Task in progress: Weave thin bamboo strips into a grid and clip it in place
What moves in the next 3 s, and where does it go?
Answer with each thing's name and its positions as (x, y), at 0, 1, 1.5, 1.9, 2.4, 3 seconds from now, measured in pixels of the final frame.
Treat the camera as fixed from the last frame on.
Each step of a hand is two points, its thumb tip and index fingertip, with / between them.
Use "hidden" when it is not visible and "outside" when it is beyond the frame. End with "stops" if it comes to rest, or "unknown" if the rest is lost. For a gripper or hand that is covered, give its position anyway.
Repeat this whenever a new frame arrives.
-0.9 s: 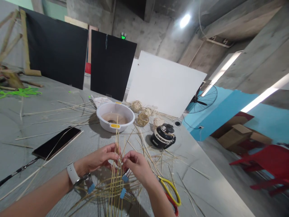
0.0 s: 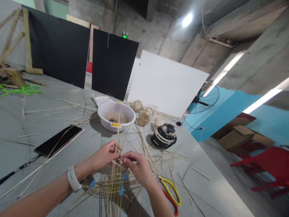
woven bamboo strip grid with blue clips: (114, 183) (116, 190) (116, 192) (115, 195) (114, 191) (119, 185)
left hand: (123, 155)/(120, 151) (124, 160)/(123, 156) (125, 161)/(124, 159) (127, 155)/(123, 157) (127, 153)/(123, 155) (123, 145)/(120, 148)
right hand: (122, 159)/(121, 159) (122, 158)/(126, 157) (122, 158)/(127, 158) (121, 160)/(127, 158) (125, 152)/(128, 158) (137, 149)/(137, 158)

